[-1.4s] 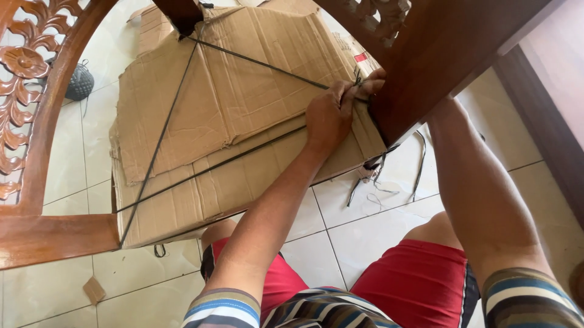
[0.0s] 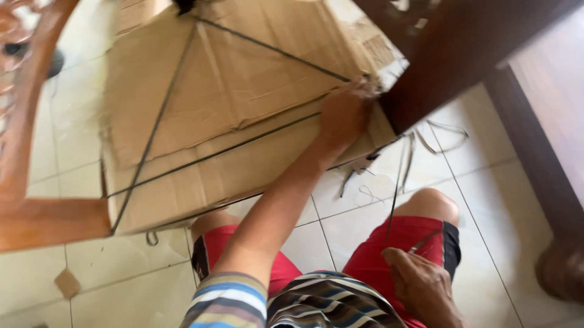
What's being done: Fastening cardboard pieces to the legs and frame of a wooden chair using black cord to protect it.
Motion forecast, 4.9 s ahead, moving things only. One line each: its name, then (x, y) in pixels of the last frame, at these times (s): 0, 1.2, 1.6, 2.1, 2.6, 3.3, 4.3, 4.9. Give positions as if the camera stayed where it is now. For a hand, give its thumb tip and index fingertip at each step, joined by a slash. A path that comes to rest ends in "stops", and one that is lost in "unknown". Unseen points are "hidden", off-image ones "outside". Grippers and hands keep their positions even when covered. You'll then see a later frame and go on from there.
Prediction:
long black binding cord: (395, 196) (268, 135) (300, 140) (296, 136) (285, 136) (212, 128) (300, 139) (295, 140)
left hand: (366, 101)/(376, 91) (214, 115)/(238, 119) (178, 110)/(199, 126) (168, 108)/(180, 117) (170, 108)/(184, 126) (176, 125)/(179, 134) (181, 113)/(186, 121) (166, 114)/(180, 120)
right hand: (395, 262)/(386, 255) (214, 85)/(223, 102) (219, 127)/(218, 127) (210, 124)/(211, 127) (180, 120)/(181, 115) (152, 111)/(159, 111) (180, 94)/(177, 97) (176, 119)/(181, 122)

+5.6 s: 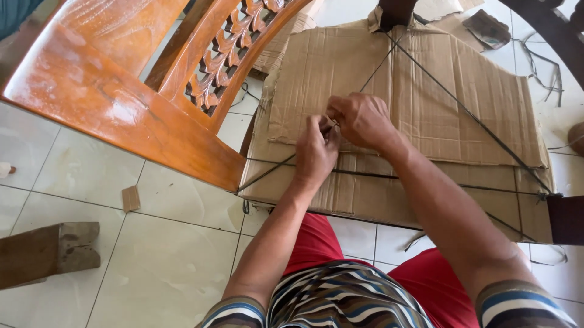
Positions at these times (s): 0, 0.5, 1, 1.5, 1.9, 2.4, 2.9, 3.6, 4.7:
long black binding cord: (488, 215) (377, 148) (432, 180) (435, 181) (434, 182) (433, 188) (430, 195) (429, 194) (381, 176)
left hand: (334, 129)/(328, 123) (334, 132)/(335, 129) (339, 125)/(339, 126) (339, 124)/(339, 127) (338, 123)/(337, 127) (339, 122)/(341, 125) (333, 125)/(334, 118) (334, 119)/(335, 124) (326, 123)/(328, 128)
right hand: (333, 116)/(335, 118) (330, 110)/(329, 113) (353, 147)/(348, 138) (335, 141)/(341, 135) (344, 139)/(345, 143) (360, 140)/(358, 142) (358, 131)/(354, 140) (341, 135)/(338, 134) (394, 190)/(395, 186)

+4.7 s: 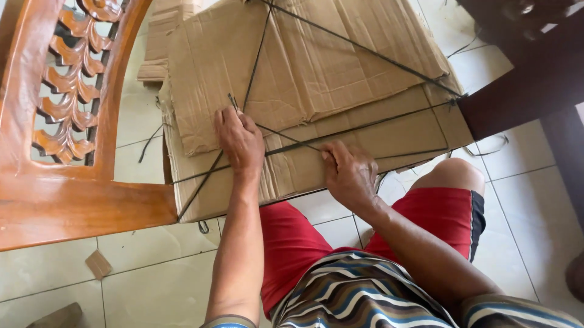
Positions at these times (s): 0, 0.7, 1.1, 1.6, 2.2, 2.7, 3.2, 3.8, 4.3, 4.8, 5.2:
long black binding cord: (310, 146) (301, 136) (376, 150) (349, 149) (336, 152) (347, 156) (348, 156) (309, 172) (308, 176) (303, 181) (314, 176)
short black cord piece: hidden (451, 166) (451, 166) (451, 166) (458, 129) (469, 173) (502, 165) (322, 183) (283, 204) stops
left hand: (236, 115)/(240, 119) (223, 116)/(235, 119) (269, 133)/(269, 143) (275, 136)/(275, 140) (276, 130)/(271, 140) (280, 137)/(276, 146) (274, 137)/(276, 149) (249, 146)/(255, 159) (254, 147)/(256, 159) (253, 151)/(259, 153) (258, 148)/(263, 158)
right hand: (327, 154)/(326, 150) (316, 143)/(314, 135) (313, 150)/(316, 142) (383, 198)/(376, 196) (447, 190)/(449, 195) (494, 247)/(492, 249) (519, 212)/(523, 213) (275, 150)/(277, 149) (259, 137)/(257, 131) (258, 159)/(243, 145) (264, 145)/(268, 143)

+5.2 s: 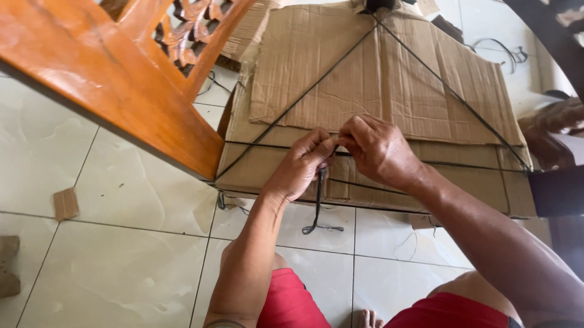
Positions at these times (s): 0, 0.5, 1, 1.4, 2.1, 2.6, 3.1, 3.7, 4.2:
long black binding cord: (379, 188) (367, 181) (372, 181) (359, 177) (380, 181) (381, 186) (378, 187) (375, 185) (392, 190)
short black cord piece: (318, 208) (321, 206) (323, 203) (321, 205) (361, 133) (346, 207) (344, 216) (349, 213) (344, 222)
left hand: (333, 140)/(332, 151) (332, 137)/(332, 146) (332, 138)/(337, 147) (331, 140)/(334, 149) (358, 145)/(358, 145) (362, 153)/(361, 158) (365, 151)/(366, 158) (356, 149)/(361, 154) (368, 157)/(368, 157)
right hand: (339, 139)/(343, 139) (335, 132)/(343, 134) (328, 146)/(325, 134) (334, 134)/(339, 146) (388, 107)/(381, 119) (366, 156)/(367, 161) (369, 157)/(368, 161) (370, 157)/(367, 163) (382, 143)/(369, 155)

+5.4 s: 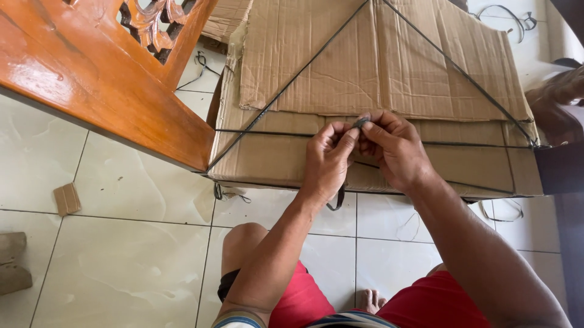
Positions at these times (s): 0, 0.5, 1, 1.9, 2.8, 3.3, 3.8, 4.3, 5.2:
long black binding cord: (376, 168) (374, 166) (428, 180) (426, 183) (387, 174) (408, 167) (415, 167) (393, 157) (363, 95)
short black cord piece: (341, 197) (346, 195) (344, 202) (341, 199) (345, 200) (334, 171) (333, 218) (346, 119) (334, 96)
left hand: (356, 130)/(360, 131) (347, 132)/(352, 134) (349, 134)/(352, 138) (345, 132)/(351, 137) (351, 131)/(353, 139) (325, 116)/(330, 122) (309, 109)/(304, 107) (321, 108)/(319, 104) (314, 65)/(311, 63)
right hand: (363, 125)/(360, 122) (371, 131)/(369, 123) (358, 133)/(354, 130) (364, 131)/(356, 129) (367, 99)/(360, 109) (332, 184)/(353, 154) (342, 175)/(327, 173) (308, 33)/(295, 40) (264, 33)/(264, 45)

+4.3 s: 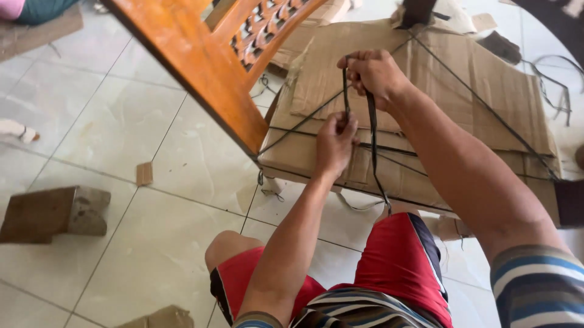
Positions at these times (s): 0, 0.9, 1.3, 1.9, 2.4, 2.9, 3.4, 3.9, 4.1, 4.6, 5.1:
long black binding cord: (411, 169) (393, 118) (390, 125) (395, 139) (397, 139) (412, 143) (423, 152) (393, 123) (396, 124) (418, 139) (417, 139)
short black cord piece: (373, 132) (369, 116) (377, 125) (381, 132) (377, 125) (400, 131) (392, 142) (408, 154) (414, 160) (399, 90) (387, 17)
left hand: (354, 121)/(353, 119) (355, 89)/(353, 88) (363, 105)/(362, 101) (358, 103)/(365, 105) (356, 110)/(366, 104) (368, 99)/(366, 102) (371, 94)/(370, 100) (375, 99)/(374, 104) (374, 104)/(373, 108) (376, 105)/(372, 107) (371, 94)/(365, 109)
right hand: (351, 64)/(341, 68) (320, 63)/(318, 72) (316, 69)/(315, 77) (324, 61)/(324, 70) (338, 48)/(337, 58) (400, 87)/(392, 77) (375, 107)/(376, 96) (397, 119)/(399, 126) (403, 122)/(407, 130) (389, 64)/(393, 79) (411, 10)/outside

